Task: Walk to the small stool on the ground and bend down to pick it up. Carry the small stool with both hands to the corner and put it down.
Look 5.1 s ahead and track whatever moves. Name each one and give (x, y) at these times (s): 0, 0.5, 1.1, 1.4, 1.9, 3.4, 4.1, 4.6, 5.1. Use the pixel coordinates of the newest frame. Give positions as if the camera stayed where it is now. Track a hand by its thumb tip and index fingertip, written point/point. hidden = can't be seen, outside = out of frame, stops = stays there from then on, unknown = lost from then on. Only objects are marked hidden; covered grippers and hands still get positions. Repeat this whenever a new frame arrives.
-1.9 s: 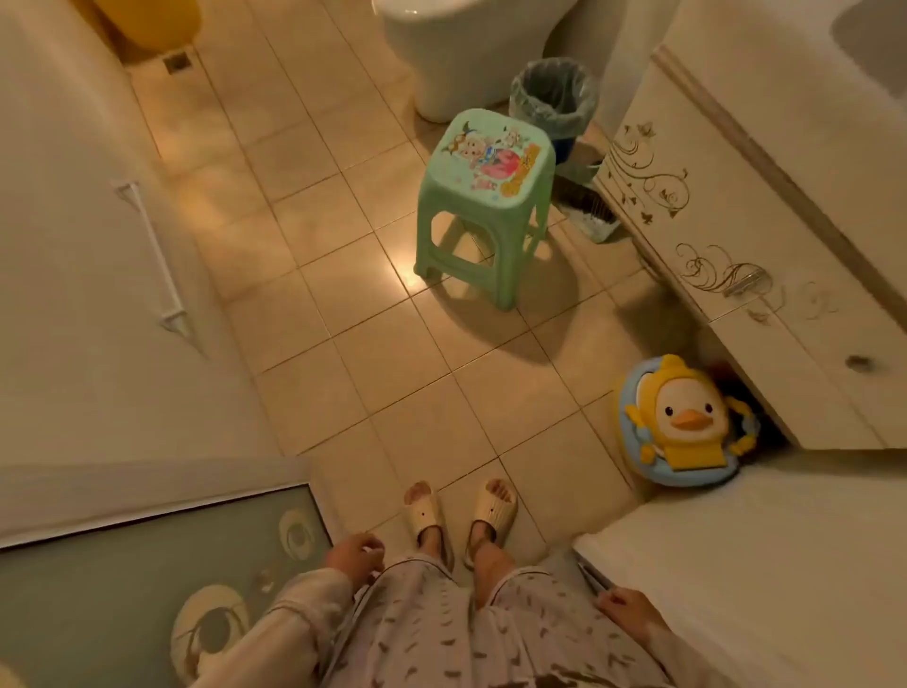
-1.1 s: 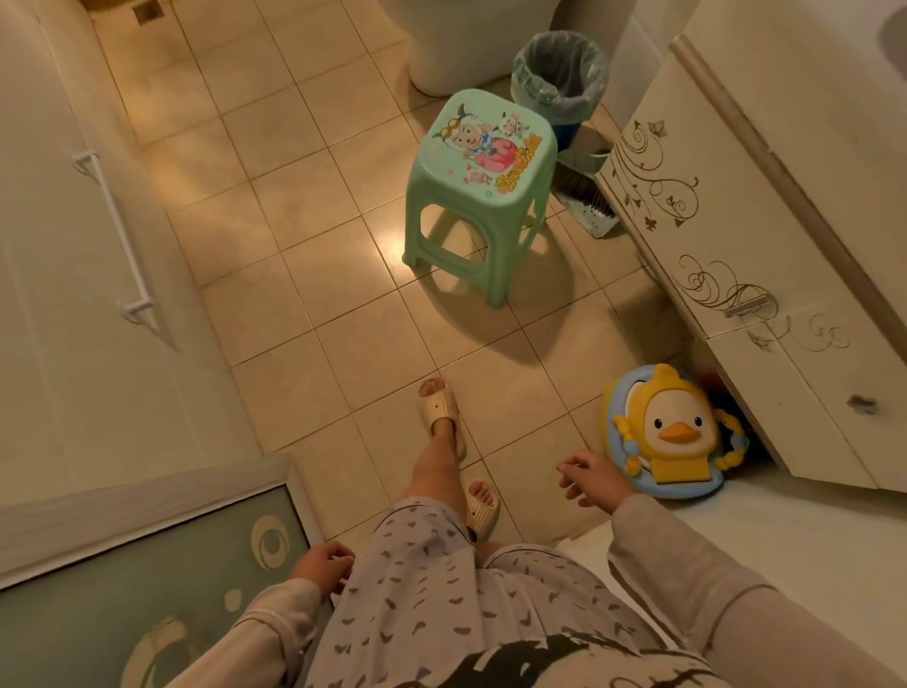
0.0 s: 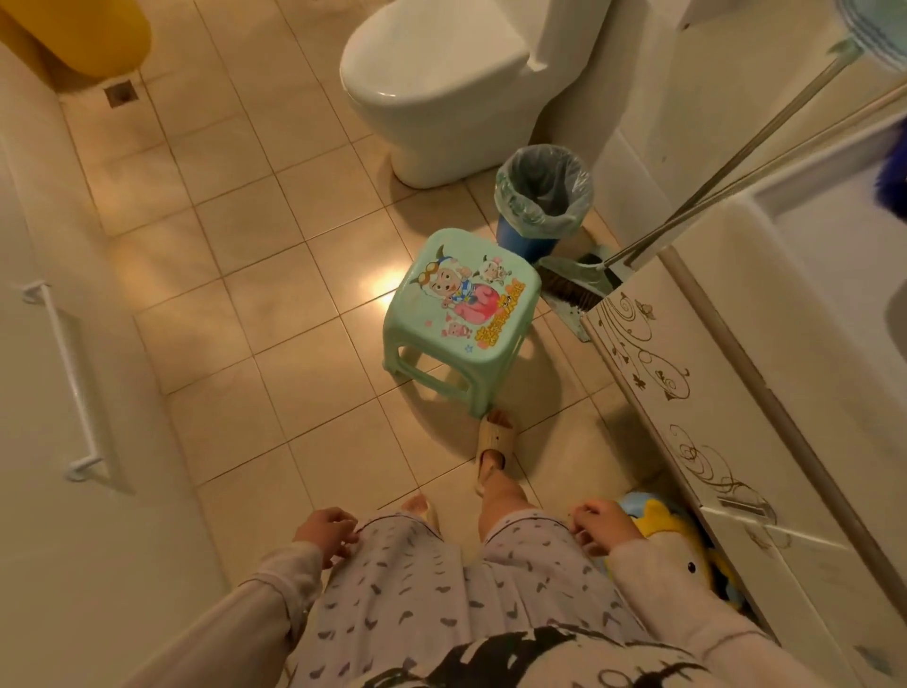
mint green plastic stool with cartoon print: (462, 301) (462, 301) (462, 301) (466, 297) (456, 302) (303, 245) (188, 156) (115, 44) outside
left hand: (348, 524)/(357, 528) (410, 453)/(416, 456) (402, 314)/(392, 319) (420, 275)/(405, 289) (409, 281)/(404, 297) (228, 267)/(243, 284) (89, 166)/(95, 172) (12, 43)/(21, 48) outside
right hand: (580, 515)/(575, 525) (585, 419)/(579, 425) (524, 354)/(520, 358) (501, 320)/(503, 325) (495, 317)/(498, 318) (350, 200)/(357, 207) (241, 123)/(254, 132) (162, 4)/(179, 19) outside

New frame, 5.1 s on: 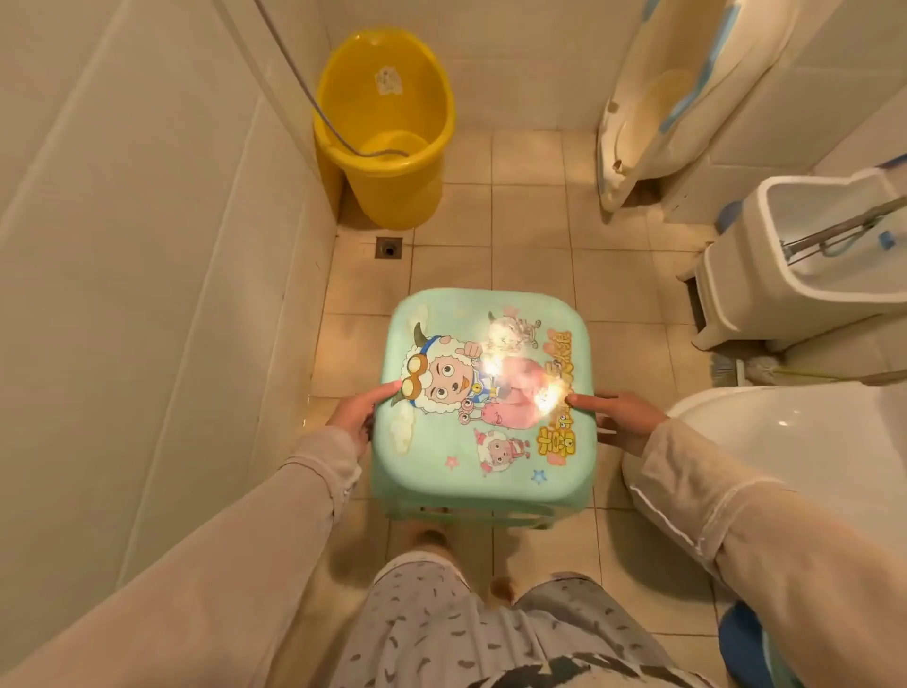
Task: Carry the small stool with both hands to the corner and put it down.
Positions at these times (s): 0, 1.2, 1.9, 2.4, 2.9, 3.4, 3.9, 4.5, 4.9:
mint green plastic stool with cartoon print: (485, 394) (584, 94) (575, 0) outside outside outside (574, 21) (558, 63) (563, 59)
left hand: (403, 387)/(407, 392) (524, 88)/(514, 109) outside/(518, 13) outside outside outside (539, 14)/(533, 31) (527, 65)/(526, 66) (532, 61)/(532, 60)
right hand: (562, 400)/(561, 400) (643, 93)/(641, 103) outside/(627, 9) outside outside outside (611, 23)/(608, 30) (592, 67)/(589, 71) (596, 62)/(594, 67)

